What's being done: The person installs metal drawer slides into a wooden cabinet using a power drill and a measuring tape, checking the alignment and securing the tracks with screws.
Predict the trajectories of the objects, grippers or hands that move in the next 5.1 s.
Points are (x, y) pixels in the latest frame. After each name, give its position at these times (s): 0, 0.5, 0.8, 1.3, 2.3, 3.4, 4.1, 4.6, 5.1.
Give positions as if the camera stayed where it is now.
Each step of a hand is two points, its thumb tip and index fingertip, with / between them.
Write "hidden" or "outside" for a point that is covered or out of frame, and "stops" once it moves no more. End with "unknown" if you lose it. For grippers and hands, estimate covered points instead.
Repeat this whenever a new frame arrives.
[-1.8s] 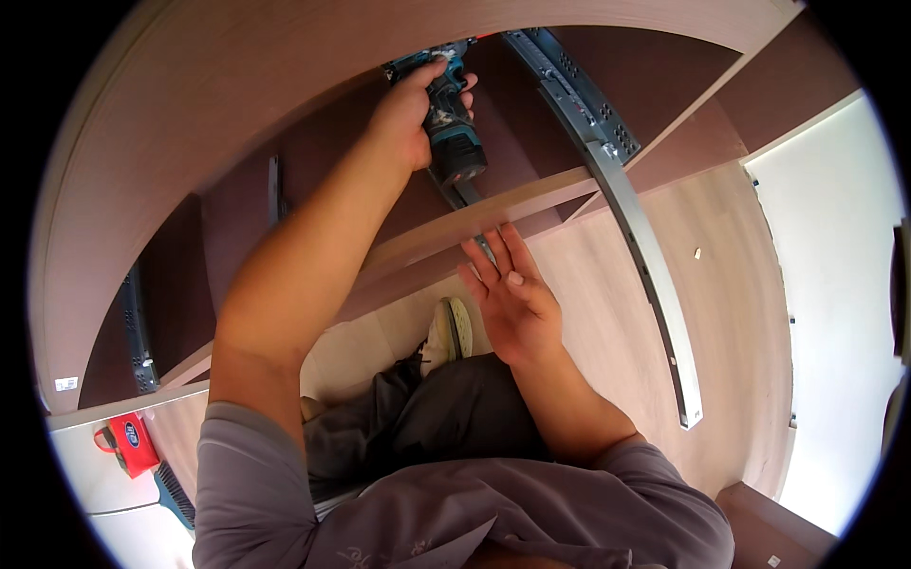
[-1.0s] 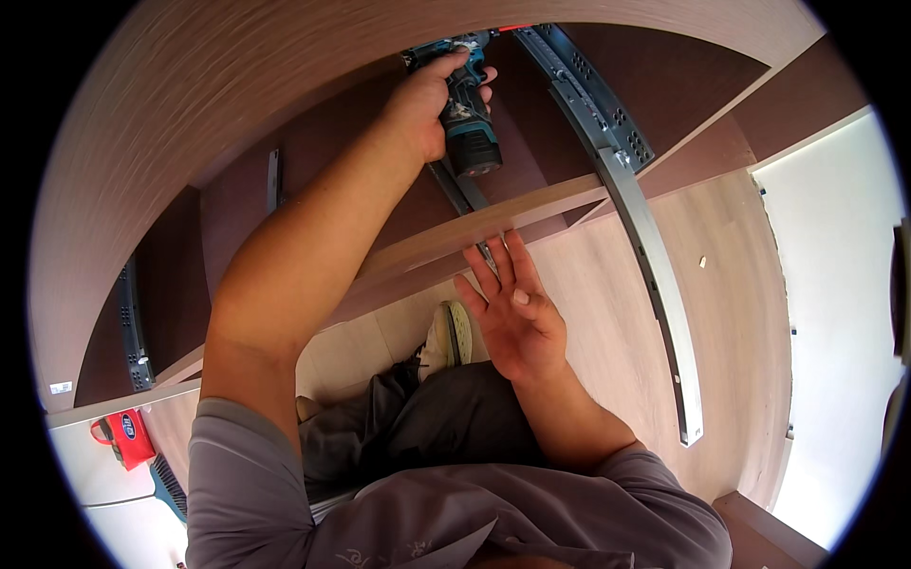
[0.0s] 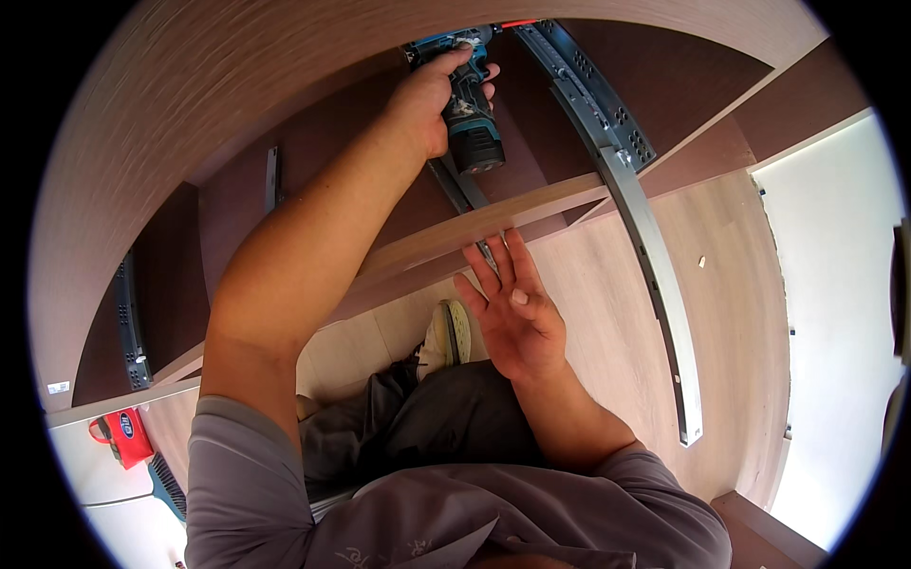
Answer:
teal cordless drill with red bit: (465, 94) (465, 93) (458, 84) (467, 86) (273, 437) (356, 399) (349, 399) (333, 398) (329, 393)
metal drawer slide with extending rail: (616, 169) (616, 169) (616, 169) (616, 169) (626, 189) (579, 90) stops
left hand: (469, 49)/(480, 60) (469, 50)/(481, 60) (470, 48)/(477, 60) (471, 45)/(483, 56) (263, 432)/(284, 423) (340, 494)/(339, 465) unknown
right hand: (517, 294)/(507, 228) (517, 293)/(506, 229) (511, 296)/(505, 227) (491, 297)/(504, 225) (648, 458)/(689, 450) (348, 425)/(338, 403) (344, 426)/(338, 417) (338, 431)/(337, 424) (339, 436)/(329, 417)

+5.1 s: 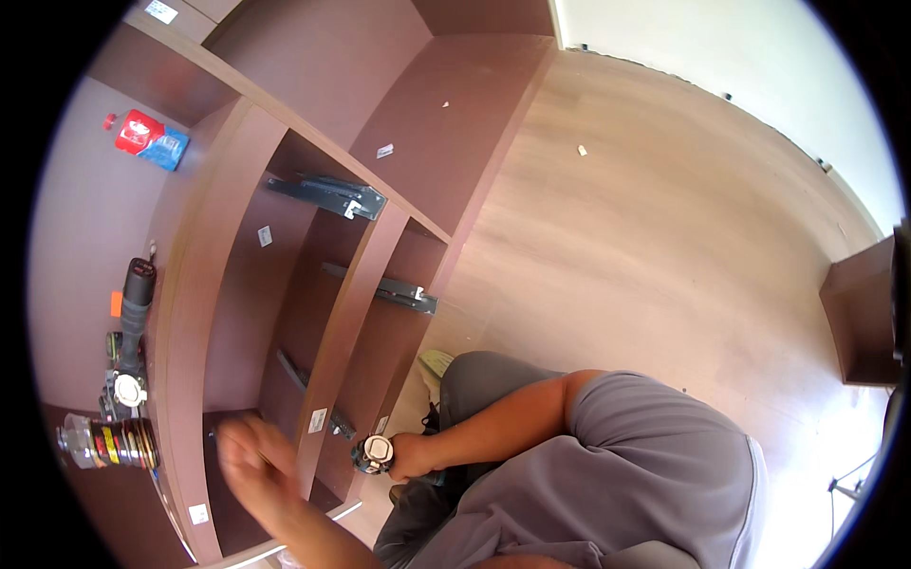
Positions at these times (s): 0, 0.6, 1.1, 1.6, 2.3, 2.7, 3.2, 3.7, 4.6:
teal cordless drill with red bit: (379, 455) (390, 450) (385, 453) (386, 453) (399, 431) (397, 436) (401, 426) (402, 421) (409, 432)
metal drawer slide: (384, 289) (384, 289) (384, 289) (384, 289) (384, 289) (384, 289) (384, 289) (388, 280) (312, 436)
small screw: hidden hidden hidden hidden (318, 448) (309, 442) (308, 417) (323, 404) (347, 435)
left hand: (244, 438)/(251, 450) (339, 488)/(341, 486) (342, 488)/(348, 481) (341, 486)/(351, 475) (336, 422)/(334, 427) (352, 400)/(344, 401) (428, 305)/(440, 320) (434, 292)/(441, 313) (344, 470)/(341, 466)
right hand: (401, 480)/(391, 473) (398, 475)/(395, 471) (394, 473)/(388, 471) (400, 476)/(392, 471) (398, 447)/(388, 435) (396, 452)/(385, 438) (398, 447)/(388, 433) (398, 440)/(389, 429) (407, 448)/(400, 435)

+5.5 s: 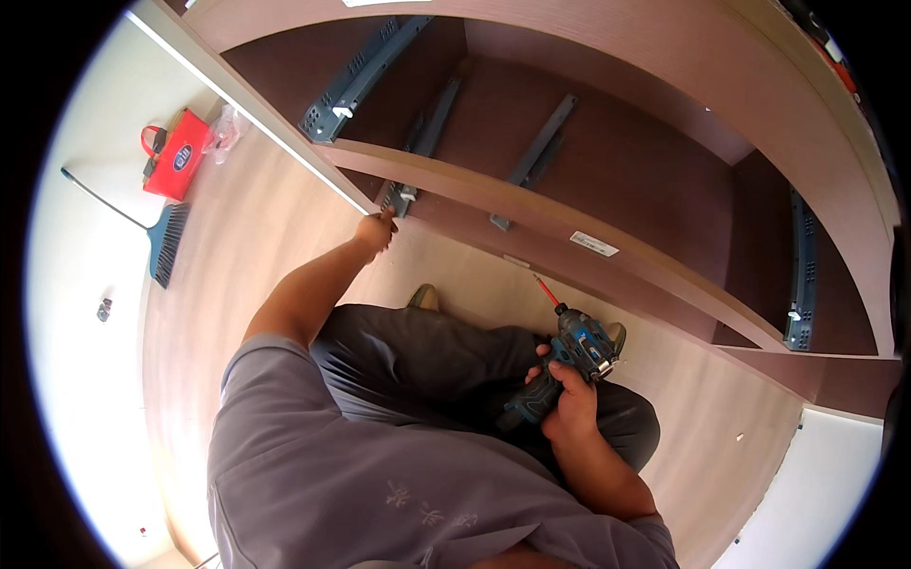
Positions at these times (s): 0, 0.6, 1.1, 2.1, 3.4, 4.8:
teal cordless drill with red bit: (567, 360) (566, 361) (562, 358) (438, 244) (431, 241) (528, 307)
small screw: (534, 273) (523, 276) (519, 276) (383, 196) (381, 194) hidden
left hand: (392, 205)/(392, 233) (385, 198)/(393, 221) (388, 195)/(399, 216) (387, 199)/(398, 219) (387, 198)/(398, 219) (438, 220)/(443, 231)
right hand: (555, 365)/(556, 345) (553, 369)/(555, 343) (548, 366)/(549, 338) (440, 230)/(424, 235) (429, 230)/(421, 233) (532, 298)/(512, 292)

